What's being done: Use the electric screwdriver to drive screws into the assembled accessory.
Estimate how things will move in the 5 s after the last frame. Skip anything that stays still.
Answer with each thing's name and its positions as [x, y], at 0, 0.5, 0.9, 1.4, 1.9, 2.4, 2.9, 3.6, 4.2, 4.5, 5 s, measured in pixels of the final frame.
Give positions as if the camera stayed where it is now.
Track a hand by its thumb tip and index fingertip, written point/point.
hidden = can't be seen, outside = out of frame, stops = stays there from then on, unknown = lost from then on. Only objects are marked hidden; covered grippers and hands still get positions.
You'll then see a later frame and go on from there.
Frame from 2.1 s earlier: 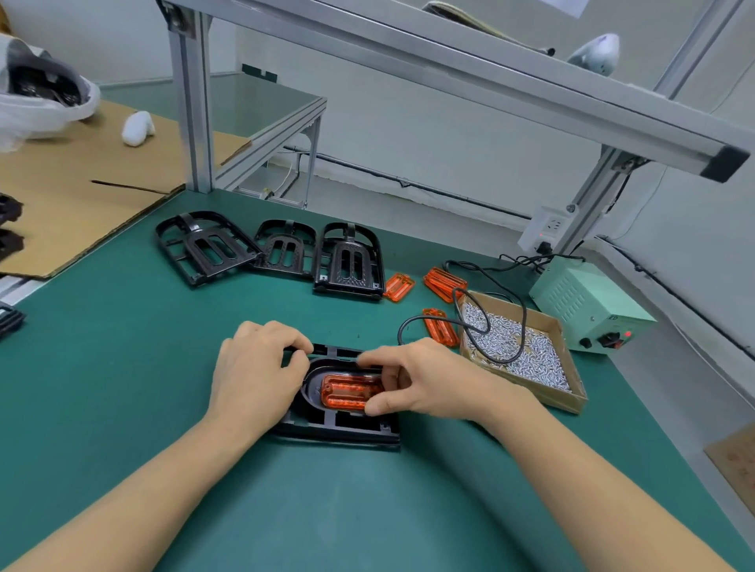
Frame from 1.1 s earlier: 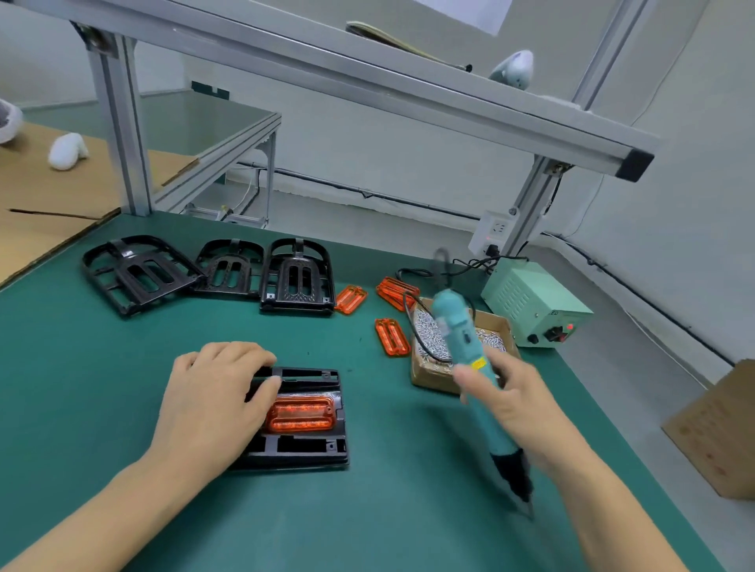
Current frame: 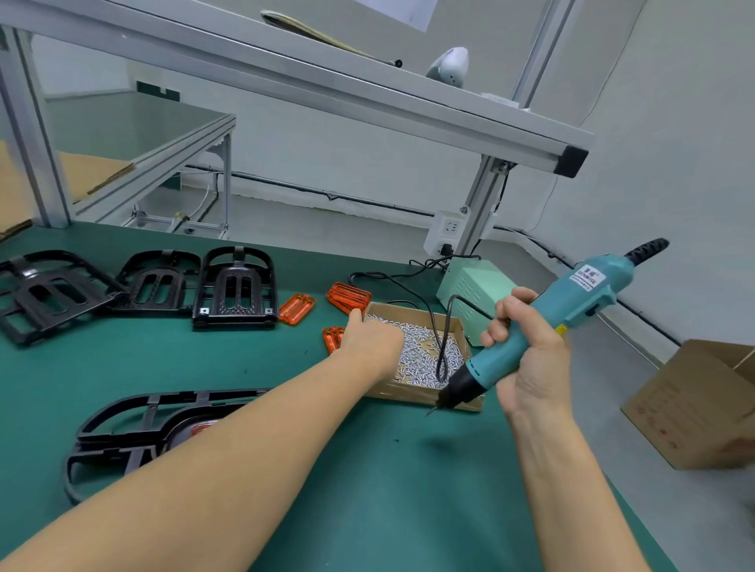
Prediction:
teal electric screwdriver: [545, 324] [534, 338] [517, 317] [475, 303] [473, 305] [455, 312] [428, 314] [355, 313] [303, 294] [294, 303] [329, 312]
black plastic base: [165, 439] [165, 439] [165, 439] [165, 439] [165, 439] [165, 439] [165, 439] [169, 459] stops
orange reflector: [203, 429] [203, 429] [203, 429] [203, 429] [203, 429] [203, 429] [203, 429] [216, 449] [228, 446] [233, 446] [240, 444]
small silver screw: hidden hidden [324, 346] [290, 365] [289, 368] [276, 369] [260, 396] [237, 435] [221, 438] [209, 441] [225, 441]
left hand: [378, 353]/[383, 366] [398, 344]/[402, 349] [322, 344]/[331, 344] [285, 372]/[296, 362] [283, 378]/[296, 367] [277, 375]/[286, 367] [232, 379]/[243, 349] [263, 483]/[271, 442] stops
right hand: [498, 301]/[515, 295] [490, 312]/[512, 312] [482, 284]/[501, 289] [438, 265]/[462, 265] [431, 267]/[455, 266] [410, 278]/[433, 273] [385, 286]/[407, 279] [308, 307]/[322, 300] [248, 310]/[269, 291] [241, 320]/[254, 315] [276, 324]/[285, 308]

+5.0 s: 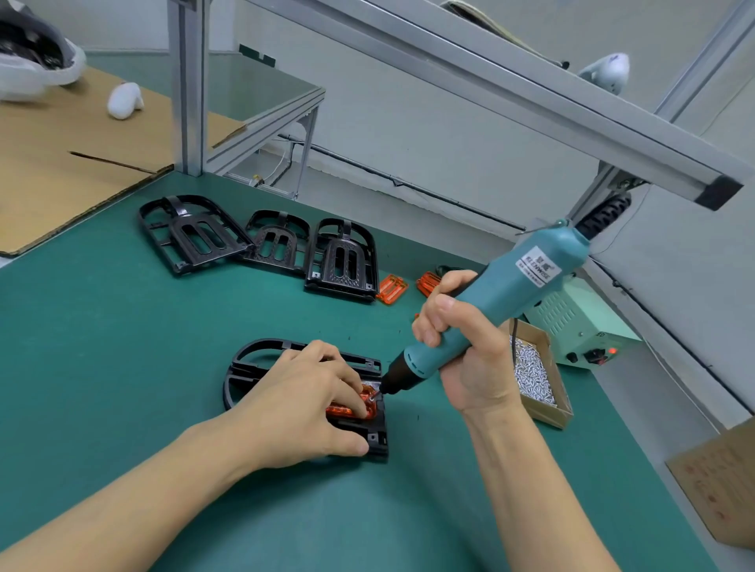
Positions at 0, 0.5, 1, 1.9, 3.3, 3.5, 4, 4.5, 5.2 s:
teal electric screwdriver: [486, 303] [616, 258] [706, 337] [697, 360] [665, 344] [670, 347] [623, 324] [599, 314] [593, 310]
black plastic base: [307, 400] [317, 398] stops
left hand: [378, 443]/[378, 411] [384, 443]/[381, 412] [488, 343]/[492, 348] [477, 342]/[475, 353] [487, 343]/[493, 339] [472, 336]/[475, 329] [397, 341]/[403, 335] [384, 347]/[394, 339] [381, 347]/[391, 339]
right hand: [432, 305]/[440, 290] [549, 248]/[572, 242] [635, 296]/[668, 308] [635, 324]/[663, 336] [605, 309]/[632, 322] [611, 308]/[633, 320] [581, 284]/[604, 291] [551, 271]/[576, 274] [543, 271]/[565, 273]

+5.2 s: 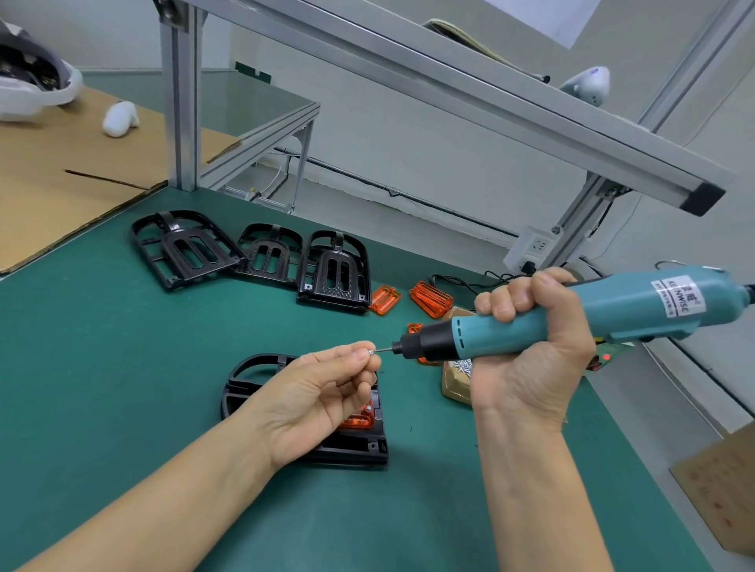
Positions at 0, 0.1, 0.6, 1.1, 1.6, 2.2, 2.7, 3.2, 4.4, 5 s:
teal electric screwdriver: [576, 318] [575, 318] [557, 319] [541, 313] [454, 309] [424, 295] [390, 279] [411, 286] [388, 281] [494, 287]
small silver screw: [373, 351] [373, 352] [374, 356] [358, 355] [318, 398] [309, 401] [303, 400] [306, 401] [302, 406] hidden
left hand: [370, 359]/[379, 351] [370, 359]/[379, 351] [369, 366]/[377, 357] [332, 365]/[335, 320] [332, 438]/[332, 350] [332, 435]/[333, 357] [331, 436]/[332, 359] [332, 435]/[336, 351] [332, 436]/[335, 360] [327, 436]/[330, 352]
right hand: [525, 281]/[547, 282] [523, 279]/[544, 281] [508, 285]/[534, 284] [496, 280]/[521, 280] [404, 302]/[424, 294] [373, 297]/[390, 288] [333, 296]/[345, 285] [358, 293]/[376, 287] [322, 300]/[348, 303] [455, 251]/[472, 269]

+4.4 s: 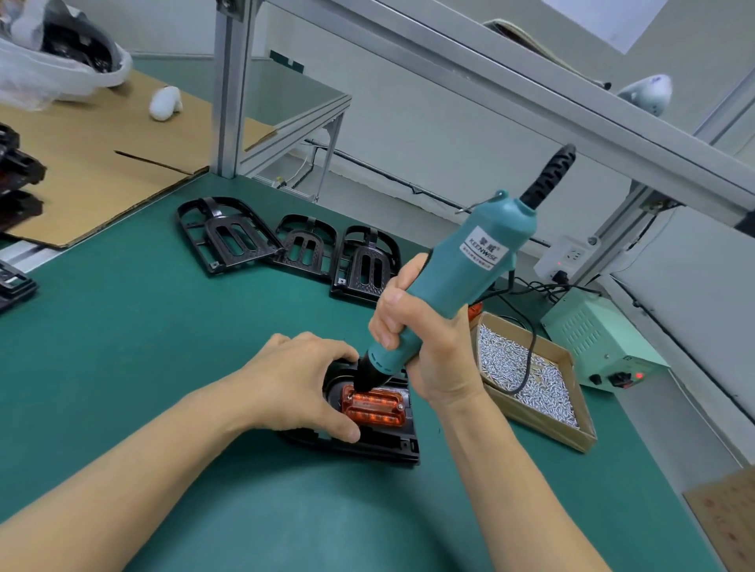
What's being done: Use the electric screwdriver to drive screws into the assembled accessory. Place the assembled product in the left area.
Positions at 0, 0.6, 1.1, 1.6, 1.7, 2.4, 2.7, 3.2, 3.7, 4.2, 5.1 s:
teal electric screwdriver: [448, 285] [552, 299] [483, 392] [446, 371] [446, 371] [347, 326] stops
black plastic base: [342, 410] [345, 411] [346, 407] [344, 408] [344, 407] [367, 374] [346, 297] [189, 236] outside outside outside
orange reflector: [374, 407] [374, 407] [374, 407] [374, 407] [374, 407] [378, 370] [355, 318] [200, 262] [10, 218] outside outside
left hand: [367, 431]/[371, 357] [361, 431]/[364, 348] [359, 463]/[363, 338] [356, 458]/[361, 341] [356, 457]/[364, 342] [332, 393]/[391, 285] [332, 317]/[271, 221] [176, 267]/[132, 180] outside outside outside
right hand: [374, 298]/[401, 303] [503, 258]/[519, 278] [427, 363]/[453, 364] [408, 363]/[442, 350] [407, 361]/[442, 351] [382, 345]/[375, 325] [372, 303]/[363, 289] [233, 265]/[251, 213] [77, 225]/[71, 178] outside outside

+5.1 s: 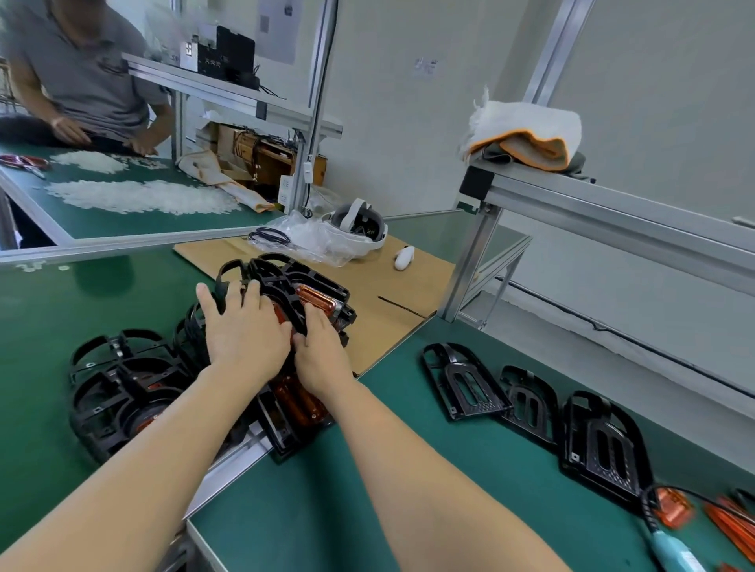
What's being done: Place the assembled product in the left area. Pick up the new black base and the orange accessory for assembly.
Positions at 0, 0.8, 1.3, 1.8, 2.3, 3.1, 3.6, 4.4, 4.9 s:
black plastic base: [267, 321] [276, 336] [281, 332] [279, 336] [279, 336] [279, 336] hidden hidden hidden
orange reflector: [280, 318] hidden hidden [285, 349] [285, 349] hidden hidden hidden hidden
black plastic base: [464, 380] [464, 380] [464, 380] [458, 375] [469, 381] outside outside outside outside
left hand: [286, 312]/[264, 286] [300, 318]/[284, 291] [344, 339]/[332, 303] [435, 401]/[436, 363] [448, 407]/[448, 361] [627, 513]/[647, 486] outside/[652, 553] [641, 566]/[646, 550] [713, 555]/[715, 545]
right hand: [298, 332]/[306, 300] [311, 354]/[323, 321] [394, 376]/[420, 342] [431, 404]/[491, 367] [453, 404]/[509, 372] [696, 535]/[627, 534] outside outside outside

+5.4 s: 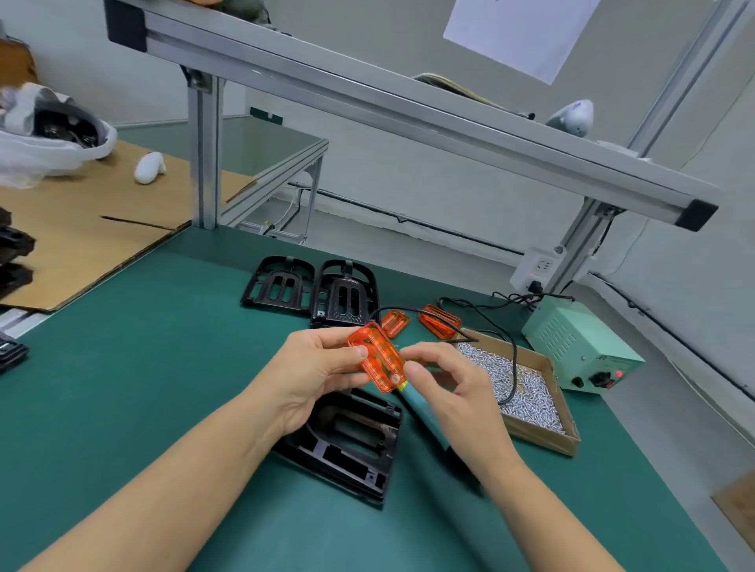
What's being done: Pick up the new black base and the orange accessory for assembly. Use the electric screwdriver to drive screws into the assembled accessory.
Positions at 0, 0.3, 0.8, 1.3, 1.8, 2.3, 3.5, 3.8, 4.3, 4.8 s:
teal electric screwdriver: [422, 409] [422, 409] [422, 409] [422, 409] [422, 409] [420, 392] [684, 360] [682, 376] [680, 376] [689, 378]
black plastic base: [340, 440] [340, 440] [329, 433] [331, 437] [322, 427] [332, 427] [310, 417] stops
orange reflector: [379, 357] [374, 363] [359, 419] [354, 431] [345, 425] [356, 423] [346, 418] stops
left hand: [369, 353]/[380, 339] [362, 351]/[376, 345] [317, 375]/[343, 359] [323, 386]/[348, 375] [316, 380]/[331, 367] [353, 410]/[355, 416] [476, 366]/[479, 370] [494, 388]/[495, 391] [489, 376]/[495, 391] [498, 373]/[497, 366]
right hand: [404, 366]/[397, 357] [393, 365]/[389, 356] [376, 406]/[362, 402] [369, 408]/[355, 405] [359, 402]/[350, 397] [412, 403]/[425, 371] [610, 329]/[638, 325] [614, 343]/[643, 348] [612, 346]/[638, 349] [630, 340]/[655, 347]

